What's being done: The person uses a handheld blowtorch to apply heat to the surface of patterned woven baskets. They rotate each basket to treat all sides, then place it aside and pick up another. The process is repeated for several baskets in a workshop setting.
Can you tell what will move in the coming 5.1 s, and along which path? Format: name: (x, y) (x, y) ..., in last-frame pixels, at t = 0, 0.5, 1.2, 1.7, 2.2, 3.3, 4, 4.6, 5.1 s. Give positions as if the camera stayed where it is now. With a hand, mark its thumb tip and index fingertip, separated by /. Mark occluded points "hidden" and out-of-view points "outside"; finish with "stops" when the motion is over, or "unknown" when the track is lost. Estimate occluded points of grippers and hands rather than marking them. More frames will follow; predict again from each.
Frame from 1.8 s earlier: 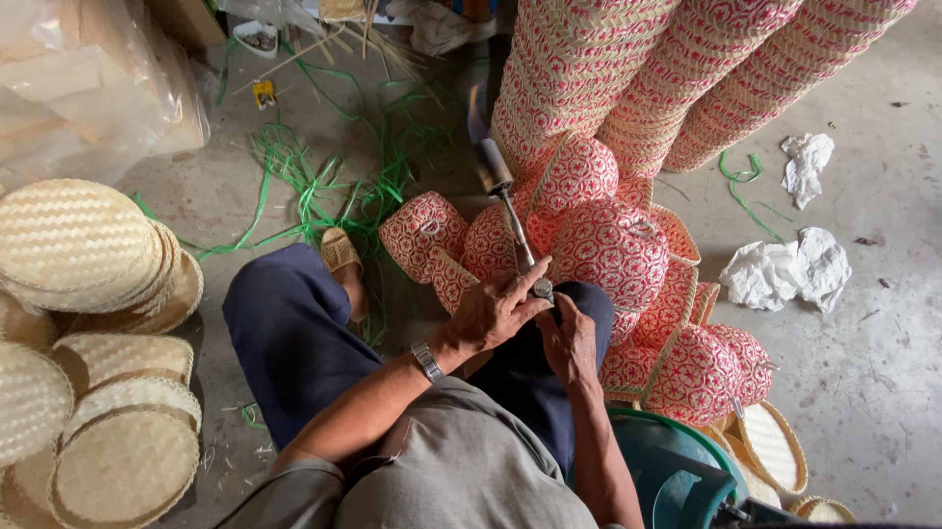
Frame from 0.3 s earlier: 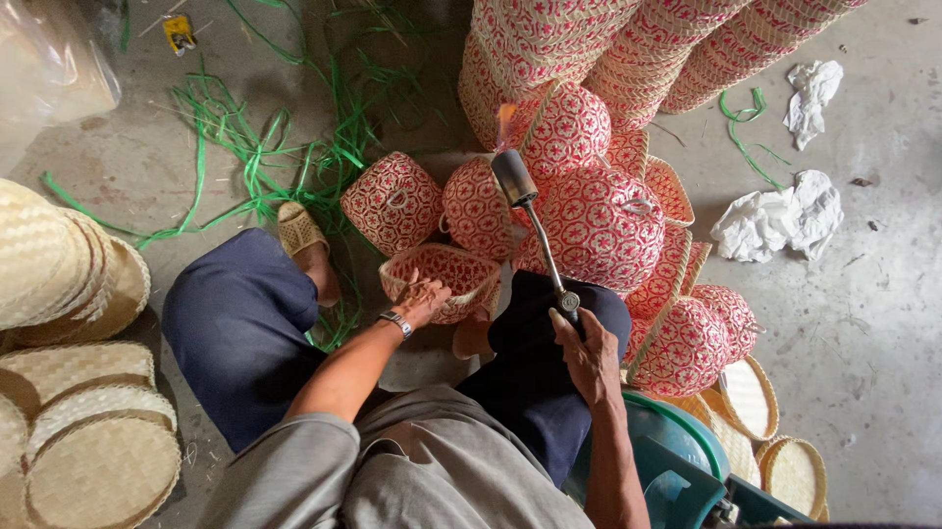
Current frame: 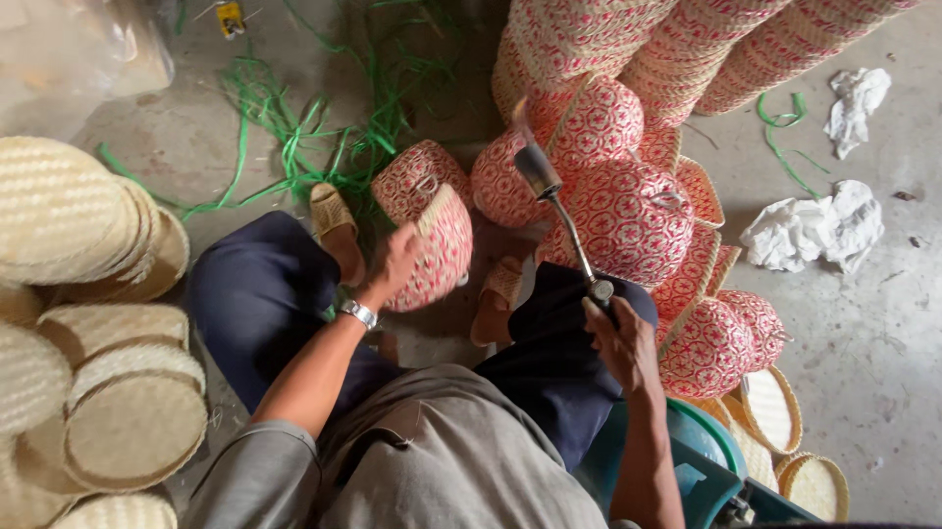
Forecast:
handheld gas blowtorch: (571, 235) (510, 279) (543, 261) (564, 259) (560, 266) (563, 257) (564, 252) (539, 263) (553, 250)
red patterned woven basket: (430, 253) (390, 212) (365, 223) (336, 204) (331, 186) (328, 196) (329, 123) (348, 100) (350, 110)
left hand: (419, 239)/(412, 246) (322, 188)/(331, 209) (274, 178)/(281, 196) (208, 156)/(231, 174) (190, 167)/(234, 138) (188, 145)/(225, 124) (233, 172)/(263, 137) (251, 164)/(274, 134) (218, 169)/(247, 134)
right hand: (585, 305)/(591, 320) (565, 336)/(579, 347) (584, 338)/(600, 341) (614, 343)/(615, 346) (617, 346)/(613, 350) (633, 329)/(638, 352) (618, 325)/(616, 343) (592, 326)/(598, 350) (604, 316)/(604, 337)

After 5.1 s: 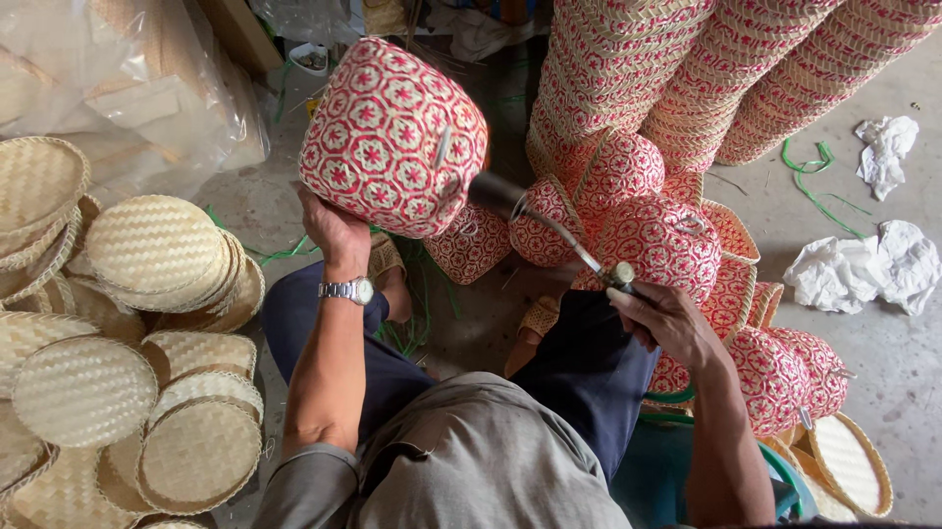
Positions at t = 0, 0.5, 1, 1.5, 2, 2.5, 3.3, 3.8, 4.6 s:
handheld gas blowtorch: (565, 235) (574, 222) (555, 226) (540, 234) (528, 247) (538, 257) (563, 230) (588, 218) (578, 171)
red patterned woven basket: (395, 140) (394, 156) (414, 179) (429, 186) (415, 188) (392, 163) (382, 151) (395, 179) (400, 150)
left hand: (293, 184)/(315, 160) (288, 172)/(323, 172) (343, 185)/(356, 202) (390, 206)/(401, 209) (368, 193)/(376, 178) (320, 190)/(337, 170) (290, 164)/(302, 153) (311, 171)/(322, 163) (436, 254)/(430, 254)
right hand: (615, 289)/(618, 312) (624, 277)/(628, 298) (608, 274)/(611, 292) (595, 278)/(607, 289) (585, 293)/(588, 285) (592, 303)/(603, 313) (604, 287)/(608, 306) (641, 272)/(643, 297) (618, 234)/(628, 250)

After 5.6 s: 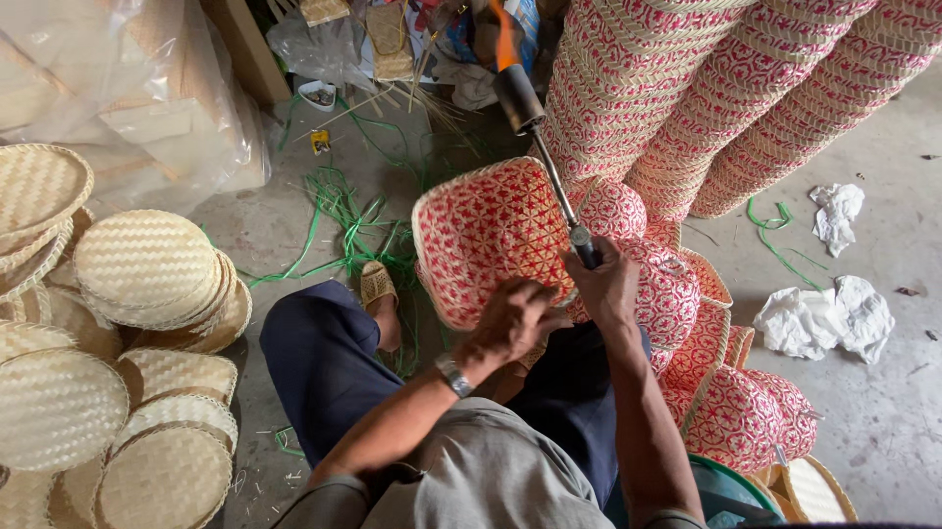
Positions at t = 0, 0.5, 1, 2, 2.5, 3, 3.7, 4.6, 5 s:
handheld gas blowtorch: (552, 173) (543, 209) (482, 260) (492, 239) (480, 259) (485, 274) (535, 248) (539, 262) (553, 233)
red patterned woven basket: (493, 242) (506, 303) (476, 251) (444, 225) (426, 204) (400, 193) (385, 189) (407, 215) (422, 219)
left hand: (563, 311)/(550, 280) (447, 261)/(432, 266) (425, 287)/(414, 268) (429, 283)/(410, 270) (413, 274)/(396, 258) (400, 268)/(376, 250) (385, 264)/(362, 248) (362, 241)/(360, 234) (369, 234)/(363, 225)
right hand: (562, 256)/(580, 256) (573, 271)/(589, 268) (518, 313)/(533, 308) (518, 289)/(529, 288) (512, 297)/(520, 292) (528, 310)/(532, 302) (566, 301)/(571, 303) (574, 299)/(586, 321) (578, 287)/(591, 317)

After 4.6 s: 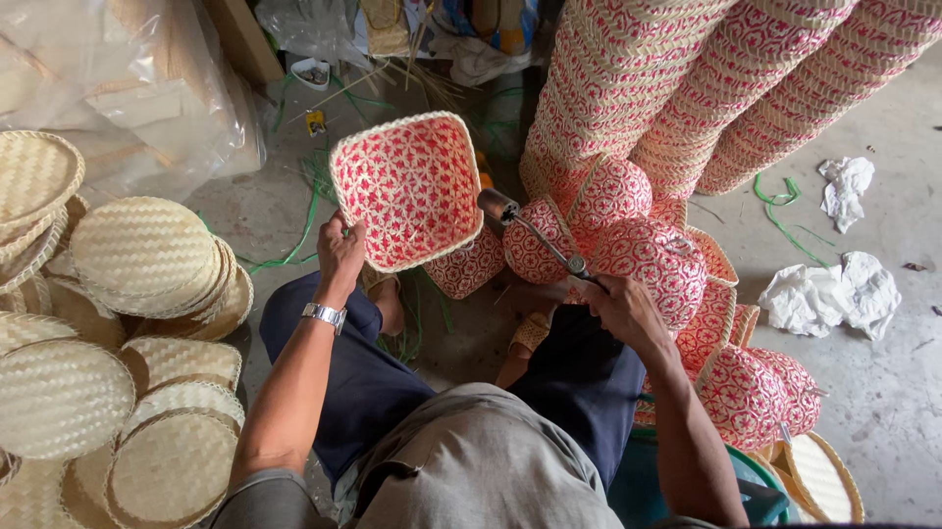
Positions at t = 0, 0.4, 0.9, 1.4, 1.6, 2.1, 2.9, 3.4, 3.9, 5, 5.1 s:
handheld gas blowtorch: (543, 240) (558, 209) (552, 230) (572, 244) (571, 243) (558, 232) (586, 237) (577, 213) (587, 166) (462, 163) (465, 163)
red patterned woven basket: (406, 191) (422, 196) (436, 222) (405, 176) (403, 194) (424, 195) (388, 183) (369, 160) (314, 206) (306, 248) (306, 248)
red patterned woven basket: (467, 264) (467, 264) (467, 264) (467, 264) (467, 264) (467, 264) (467, 264) (467, 264) (467, 264) (453, 236) (458, 242)
left hand: (361, 219)/(359, 212) (368, 211)/(361, 202) (378, 198)/(374, 191) (386, 158)/(403, 132) (403, 164)/(395, 135) (387, 188)/(390, 174) (311, 207)/(335, 187) (300, 189)/(312, 185) (300, 262)/(264, 245) (469, 255)/(468, 236) (470, 256)/(472, 240)
right hand: (579, 277)/(591, 300) (584, 265)/(596, 296) (593, 279)/(598, 309) (622, 294)/(619, 322) (614, 292)/(612, 318) (601, 278)/(598, 302) (647, 280)/(637, 304) (611, 259)/(609, 283) (617, 209)/(613, 226) (496, 185)/(502, 185) (498, 185)/(505, 186)

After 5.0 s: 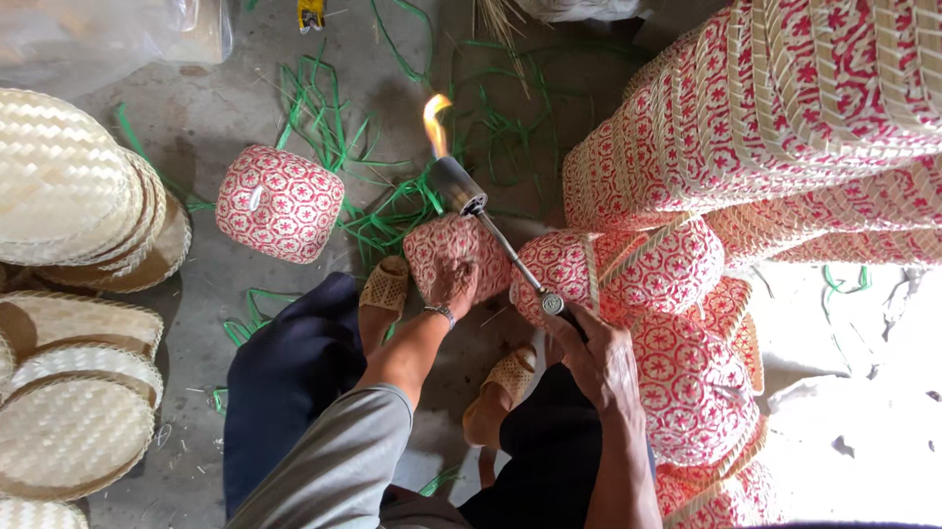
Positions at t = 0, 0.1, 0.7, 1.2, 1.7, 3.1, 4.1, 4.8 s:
handheld gas blowtorch: (511, 254) (515, 255) (605, 253) (540, 434) (575, 485) (663, 498) (611, 472) (577, 475)
red patterned woven basket: (456, 256) (461, 266) (409, 200) (312, 226) (294, 310) (258, 372) (340, 327) (427, 319)
left hand: (469, 285)/(474, 259) (470, 287)/(478, 265) (333, 204)/(322, 195) (158, 216)/(186, 225) (93, 294)/(120, 276) (178, 404)/(236, 373) (270, 404)/(263, 351) (337, 361)/(357, 319)
right hand: (552, 321)/(556, 307) (555, 320)/(559, 308) (624, 346)/(617, 363) outside/(612, 504) outside outside outside outside

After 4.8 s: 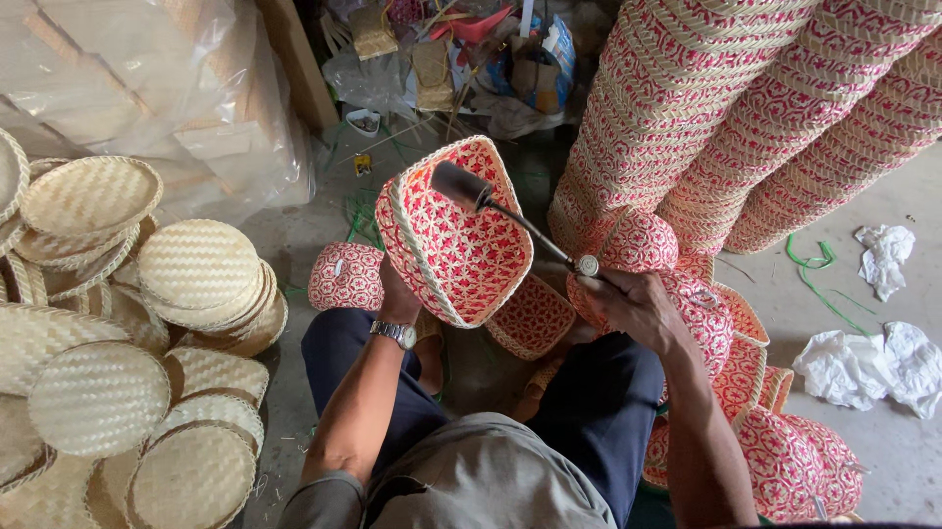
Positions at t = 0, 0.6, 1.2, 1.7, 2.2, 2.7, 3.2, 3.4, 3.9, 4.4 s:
handheld gas blowtorch: (536, 235) (578, 180) (575, 184) (512, 274) (494, 280) (527, 277) (514, 270) (521, 271) (563, 265) (567, 273)
red patterned woven basket: (453, 231) (475, 245) (537, 319) (484, 263) (471, 229) (442, 212) (454, 216) (446, 211) (433, 215) (438, 217)
left hand: (406, 248)/(414, 230) (437, 272)/(451, 249) (443, 299)/(458, 277) (439, 302)/(449, 291) (438, 289)/(443, 281) (424, 281)/(403, 264) (435, 285)/(420, 270) (429, 283)/(405, 266) (401, 275)/(401, 263) (394, 263)/(395, 252)
right hand: (588, 287)/(579, 282) (563, 264)/(584, 279) (586, 256)/(603, 259) (555, 312)/(561, 305) (529, 314)/(532, 293) (557, 326)/(564, 321) (536, 318)/(545, 318) (554, 321)/(558, 317) (597, 313)/(608, 339) (598, 313)/(612, 345)

